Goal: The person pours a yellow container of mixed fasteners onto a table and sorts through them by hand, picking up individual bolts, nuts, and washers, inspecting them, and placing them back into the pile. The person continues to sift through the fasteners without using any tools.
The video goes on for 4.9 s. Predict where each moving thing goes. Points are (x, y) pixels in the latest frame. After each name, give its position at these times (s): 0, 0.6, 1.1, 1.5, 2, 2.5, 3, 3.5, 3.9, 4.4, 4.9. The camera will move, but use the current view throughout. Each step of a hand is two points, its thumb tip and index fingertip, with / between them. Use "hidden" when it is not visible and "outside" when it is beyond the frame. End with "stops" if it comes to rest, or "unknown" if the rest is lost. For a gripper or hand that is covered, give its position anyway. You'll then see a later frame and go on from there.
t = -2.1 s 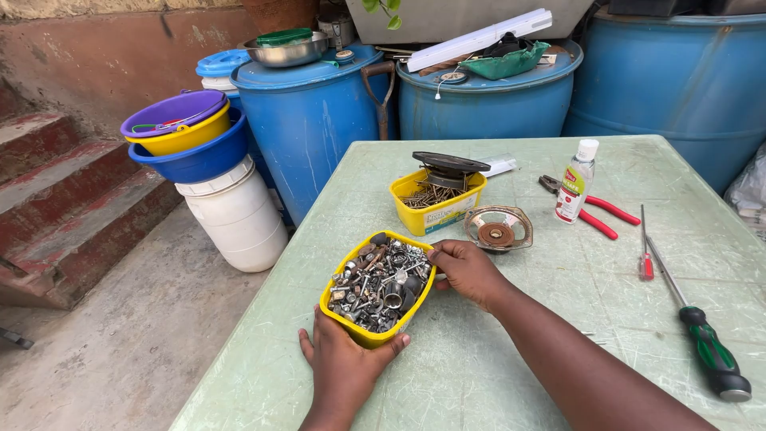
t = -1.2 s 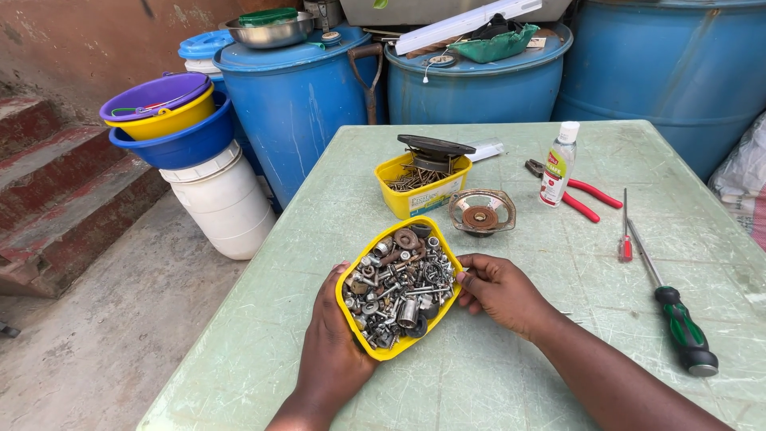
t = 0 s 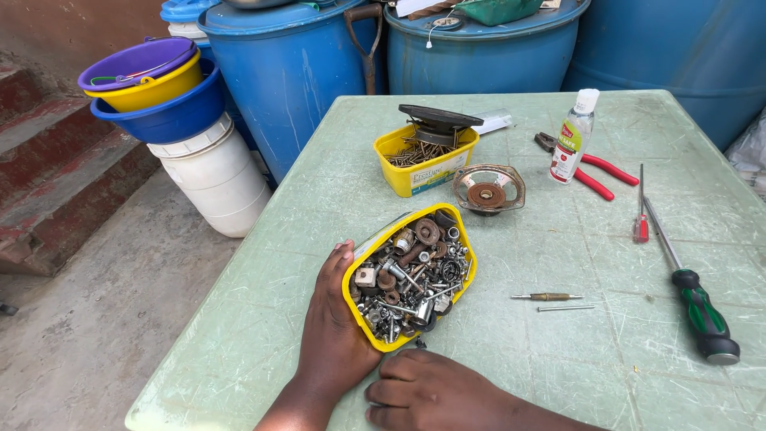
yellow plastic tub of mixed fasteners: (409, 277) (411, 274) (413, 270) (410, 268) (414, 247) (406, 249) stops
heap of mixed bolts, nuts and washers: (410, 279) (411, 278) (414, 276) (414, 279) (439, 286) (447, 289) (431, 254) stops
long thin silver bolt: hidden (393, 314) (417, 355) (417, 355) (417, 355) (417, 355) (417, 355) (417, 355) (335, 332) (423, 300) (502, 273)
left hand: (409, 319)/(350, 255) (409, 341)/(349, 253) (412, 371)/(349, 247) (411, 352)/(357, 246) (425, 334)/(379, 236) (379, 271)/(355, 220) (346, 221)/(380, 233) (320, 237)/(319, 249) (330, 348)/(312, 355) (495, 273)/(490, 278) (490, 271)/(500, 264)
right hand: (374, 420)/(374, 411) (478, 301)/(473, 286) (462, 255)/(455, 223) (465, 251)/(445, 239) (467, 232)/(448, 217) (500, 214)/(493, 211) (520, 209)/(508, 213) (507, 208)/(495, 209) (488, 230)/(484, 226) (503, 272)/(496, 290) (516, 276)/(510, 279)

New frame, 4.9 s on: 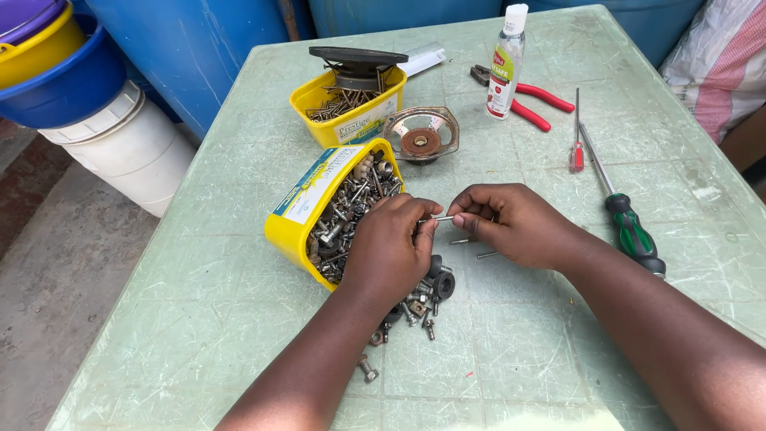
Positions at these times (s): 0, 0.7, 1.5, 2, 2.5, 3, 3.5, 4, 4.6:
yellow plastic tub of mixed fasteners: (330, 206) (330, 206) (330, 206) (330, 206) (330, 206) (330, 206) (330, 206) (330, 206) (355, 191)
long thin silver bolt: (442, 219) (448, 217) (450, 232) (450, 234) (466, 232) (455, 225) (448, 230) (440, 236) hidden
left hand: (430, 219)/(439, 210) (430, 218)/(440, 210) (433, 233)/(446, 228) (438, 238)/(444, 224) (447, 246)/(448, 230) (437, 237)/(445, 228) (441, 212)/(454, 197) (429, 221)/(445, 215) (359, 180)/(319, 124)
right hand: (458, 220)/(453, 223) (468, 207)/(450, 205) (465, 231)/(458, 229) (463, 222)/(462, 229) (477, 210)/(462, 209) (472, 221)/(463, 207) (464, 236)/(460, 228) (454, 243)/(450, 235) (449, 260)/(442, 249)

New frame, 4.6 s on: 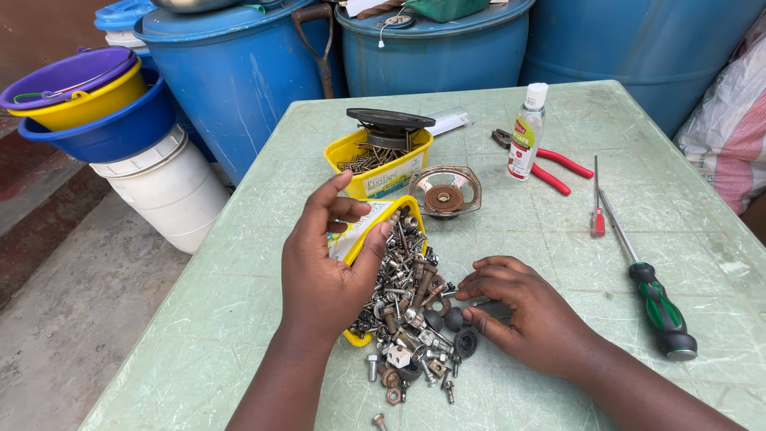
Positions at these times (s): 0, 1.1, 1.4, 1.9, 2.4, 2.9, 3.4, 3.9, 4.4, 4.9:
yellow plastic tub of mixed fasteners: (378, 239) (382, 243) (383, 243) (376, 248) (359, 263) (370, 254) (361, 259) stops
left hand: (383, 229)/(350, 177) (389, 233)/(376, 202) (390, 232)/(377, 206) (377, 228)/(368, 205) (370, 297)/(329, 269) (379, 308)/(324, 259) (362, 305)/(312, 256) (198, 292)/(249, 232) outside/(285, 417) (378, 358)/(381, 351)
right hand: (465, 313)/(458, 301) (435, 344)/(399, 321) (437, 345)/(401, 327) (431, 349)/(410, 330) (428, 348)/(412, 326) (428, 350)/(411, 326) (427, 345)/(411, 317) (431, 345)/(422, 330) (432, 338)/(426, 324) (436, 327)/(434, 315)

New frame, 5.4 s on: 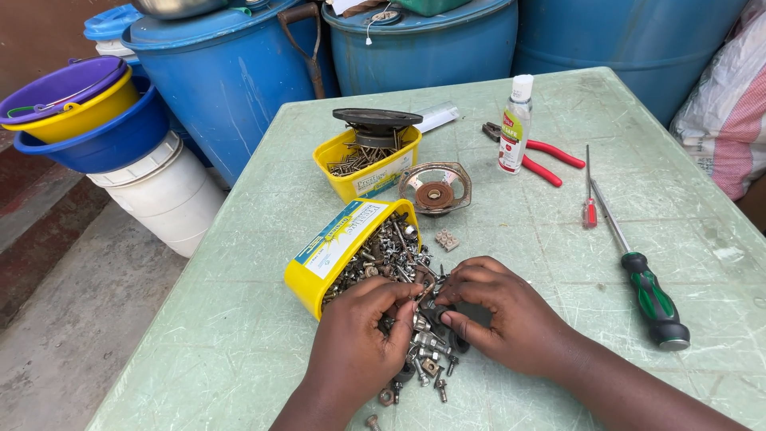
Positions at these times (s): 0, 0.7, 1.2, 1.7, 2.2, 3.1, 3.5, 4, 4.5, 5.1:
small silver bolt with nut: hidden hidden hidden hidden hidden (421, 303) (424, 303) (427, 307) (441, 309) (434, 310)
left hand: (411, 304)/(420, 288) (411, 318)/(439, 283) (390, 307)/(409, 271) (396, 308)/(401, 264) (390, 303)/(409, 271) (416, 308)/(419, 279) (411, 301)/(420, 284) (416, 308)/(427, 289) (435, 317)/(432, 310) (432, 316)/(434, 299)
right hand: (442, 317)/(437, 307) (452, 298)/(445, 306) (447, 302)/(443, 295) (430, 308)/(422, 300) (436, 306)/(431, 298) (420, 314)/(432, 299) (441, 303)/(428, 296) (435, 318)/(430, 308) (441, 320)/(435, 304) (453, 315)/(438, 306)

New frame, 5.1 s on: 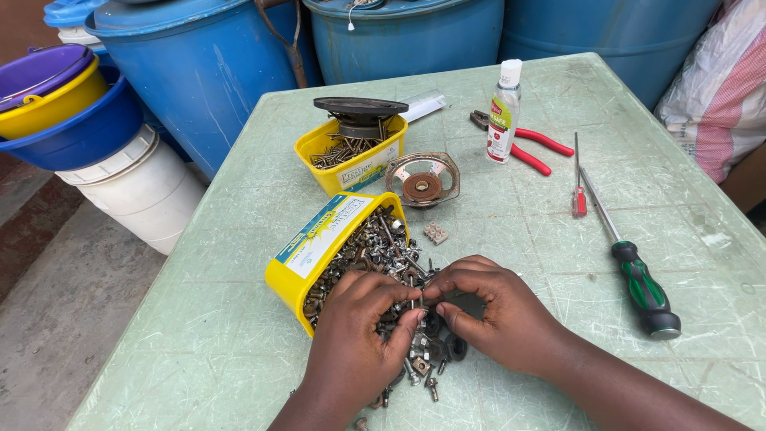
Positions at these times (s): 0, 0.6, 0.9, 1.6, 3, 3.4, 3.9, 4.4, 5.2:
left hand: (419, 309)/(422, 292) (424, 305)/(420, 290) (414, 304)/(419, 274) (429, 314)/(425, 297) (428, 304)/(425, 292) (433, 308)/(423, 298) (435, 313)/(425, 298) (435, 311)/(425, 293) (420, 323)/(417, 320)
right hand: (441, 307)/(426, 298) (432, 311)/(425, 301) (432, 312)/(425, 300) (426, 308)/(431, 305) (436, 299)/(433, 298) (433, 298)/(434, 309) (434, 295)/(442, 312) (437, 296)/(441, 306) (391, 277)/(400, 264)

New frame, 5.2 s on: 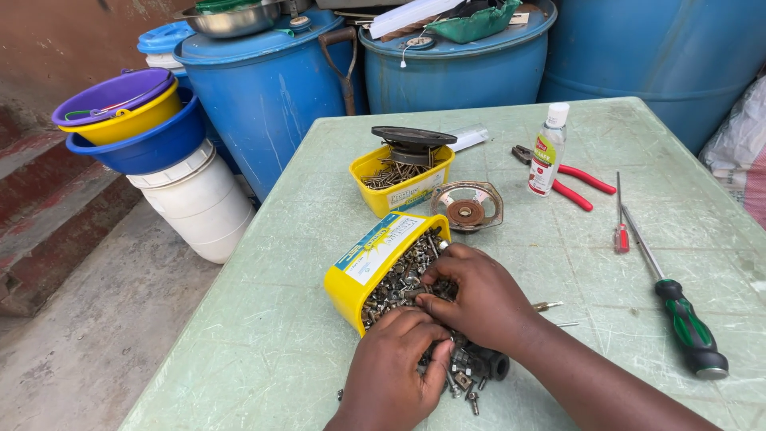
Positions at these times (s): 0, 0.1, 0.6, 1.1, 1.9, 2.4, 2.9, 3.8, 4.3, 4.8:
thick rusty bolt: (418, 295) (431, 297) (476, 319) (477, 320) (475, 317) stops
left hand: (448, 344)/(445, 342) (444, 340)/(445, 334) (485, 334)/(476, 307) (471, 321)/(470, 315) (479, 325)/(481, 301) (487, 325)/(483, 304) (479, 324)/(471, 316) (482, 321)/(477, 314) (486, 324)/(480, 315) (485, 330)/(483, 287)
right hand: (421, 298)/(430, 287) (436, 303)/(446, 293) (483, 328)/(483, 310) (490, 336)/(488, 315) (490, 329)/(486, 309) (492, 320)/(480, 310) (493, 322)/(488, 307) (496, 316)/(491, 307) (495, 318)/(488, 306) (489, 324)/(488, 304)

